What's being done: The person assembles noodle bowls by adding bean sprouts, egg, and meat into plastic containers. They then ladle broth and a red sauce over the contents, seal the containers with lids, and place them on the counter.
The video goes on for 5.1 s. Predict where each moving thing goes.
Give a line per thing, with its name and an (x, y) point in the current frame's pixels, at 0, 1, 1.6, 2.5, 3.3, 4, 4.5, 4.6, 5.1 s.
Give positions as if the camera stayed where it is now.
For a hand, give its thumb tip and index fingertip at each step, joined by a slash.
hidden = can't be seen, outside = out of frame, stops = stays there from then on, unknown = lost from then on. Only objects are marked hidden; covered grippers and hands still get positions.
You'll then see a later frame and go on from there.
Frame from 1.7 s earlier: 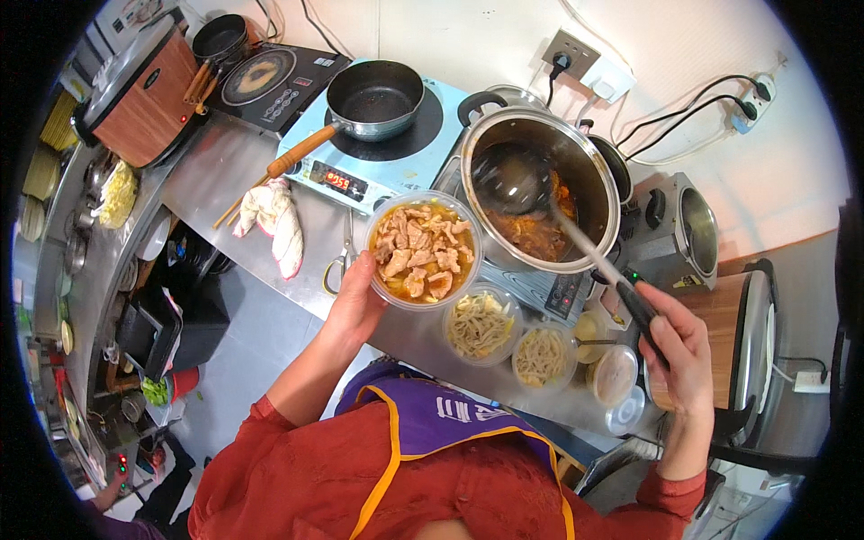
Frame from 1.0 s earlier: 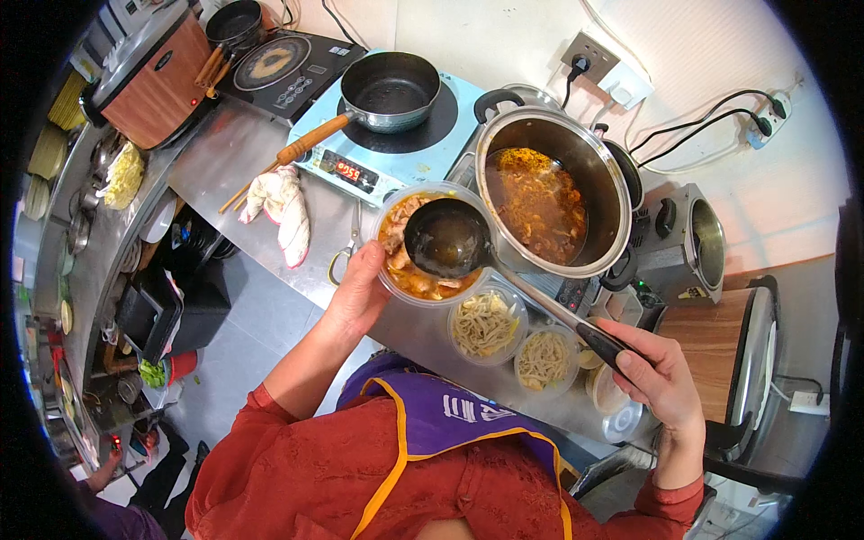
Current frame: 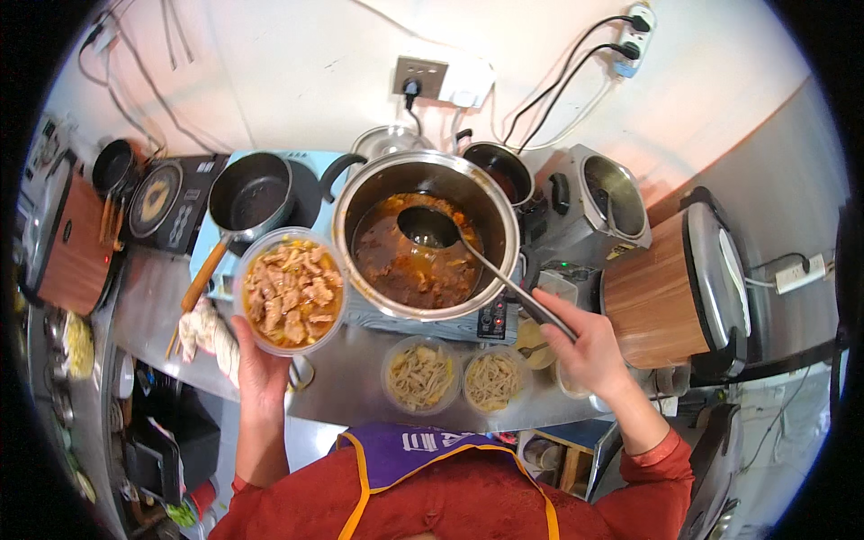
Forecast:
clear plastic container of meat and broth: (292, 292) (311, 221) (408, 217) (398, 226) (365, 369) (438, 383) (450, 379) (452, 378) (463, 373)
large ladle with black handle: (489, 266) (525, 187) (544, 177) (547, 213) (505, 271) stops
left hand: (231, 318)/(262, 288) (239, 231)/(281, 213) (340, 212)/(376, 207) (333, 231)/(365, 222) (286, 378)/(334, 352) (380, 391)/(409, 367) unknown
right hand: (544, 324)/(540, 285) (546, 202)/(539, 204) (643, 227)/(605, 220) (607, 332)/(608, 280) (568, 333)/(579, 330) (564, 332)/(566, 327) (553, 340)/(550, 335) (555, 338)/(552, 334) (599, 352)/(597, 346)

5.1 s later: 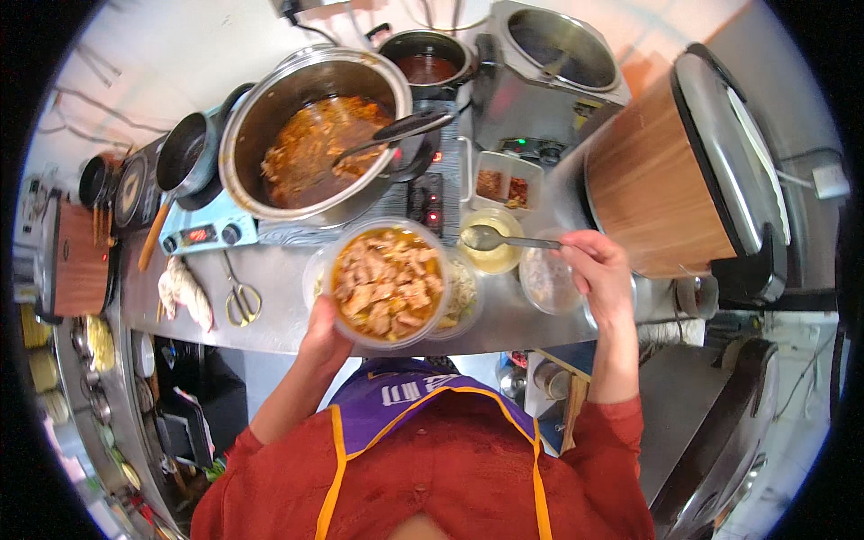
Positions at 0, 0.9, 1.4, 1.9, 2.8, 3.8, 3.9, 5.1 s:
clear plastic container of meat and broth: (387, 283) (402, 270) (411, 262) (439, 248) (419, 257) (431, 265) (432, 264) (404, 285)
small shiny metal spoon: hidden hidden (508, 187) (487, 222) (525, 210) (534, 208) stops
left hand: (318, 294)/(354, 270) (336, 279)/(372, 255) (346, 270)/(384, 251) (379, 249)/(408, 241) (352, 261)/(386, 244) (369, 264)/(400, 253) (373, 264)/(402, 252) (337, 296)/(377, 270)
right hand: (562, 250)/(559, 240) (505, 213)/(506, 198) (532, 195)/(526, 189) (550, 254)/(538, 238) (548, 211)/(543, 209) (575, 223)/(566, 217) (573, 228)/(565, 221) (554, 235)/(549, 223)

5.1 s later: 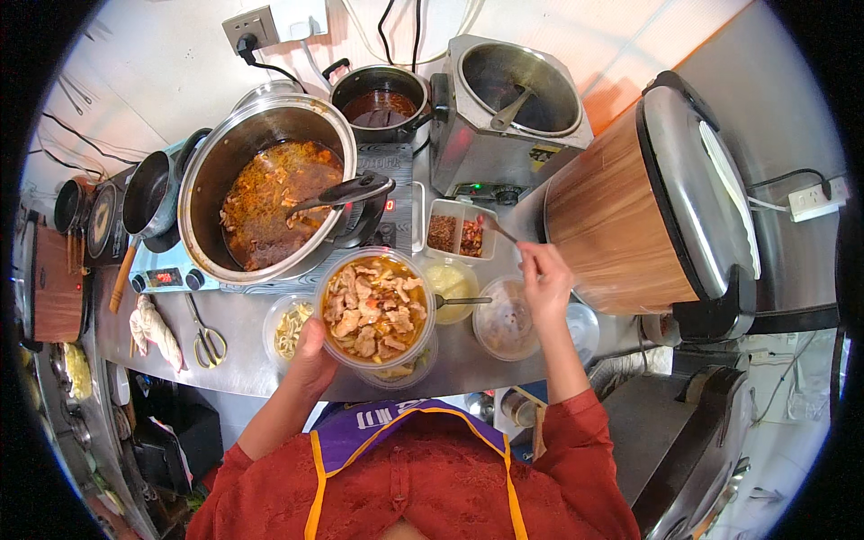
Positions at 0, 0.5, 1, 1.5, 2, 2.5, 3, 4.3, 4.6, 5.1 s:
clear plastic container of meat and broth: (375, 309) (393, 308) (446, 246) (485, 167) (485, 167) (479, 178) (441, 235) (280, 318) (280, 323) (283, 311)
small shiny metal spoon: (499, 229) (456, 237) hidden hidden hidden hidden hidden hidden hidden hidden
all-steel ladle: (510, 108) (510, 108) (574, 96) (625, 122) (608, 191) (632, 142) (561, 106) (538, 105) stops
clear round plastic lid: (582, 331) (582, 331) (582, 331) (582, 331) (582, 331) (582, 331) (582, 331) (590, 317) (535, 341) (254, 319)
left hand: (310, 321)/(349, 295) (328, 319)/(365, 296) (385, 251)/(414, 237) (439, 159)/(460, 154) (438, 157)/(460, 155) (433, 174)/(451, 170) (392, 240)/(417, 227) (216, 337)/(247, 316) (229, 338)/(251, 331) (223, 332)/(236, 319)
right hand: (522, 256)/(517, 244) (492, 165)/(508, 126) (599, 86)/(585, 90) (720, 148)/(691, 145) (683, 226)/(656, 220) (703, 191)/(681, 179) (574, 130)/(567, 112) (620, 333)/(627, 321) (572, 345)/(583, 323) (293, 285)/(283, 267)

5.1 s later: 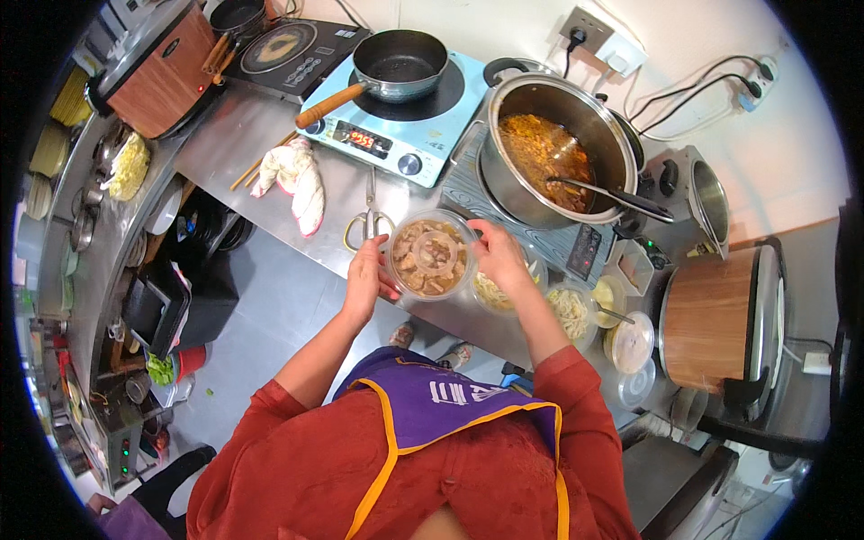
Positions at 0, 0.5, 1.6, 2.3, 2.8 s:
clear plastic container of meat and broth: (429, 258) (404, 256) (404, 256) (379, 242) (371, 225)
clear round plastic lid: (431, 251) (407, 244) (386, 227) (386, 230) (382, 224)
left hand: (377, 245)/(385, 240) (374, 257)/(369, 238) (390, 258)/(372, 216) (384, 262)/(376, 219) (355, 231)/(374, 229)
right hand: (477, 242)/(474, 222) (450, 246)/(451, 232) (393, 239)/(393, 198) (396, 227)/(398, 199) (610, 374)/(595, 370)

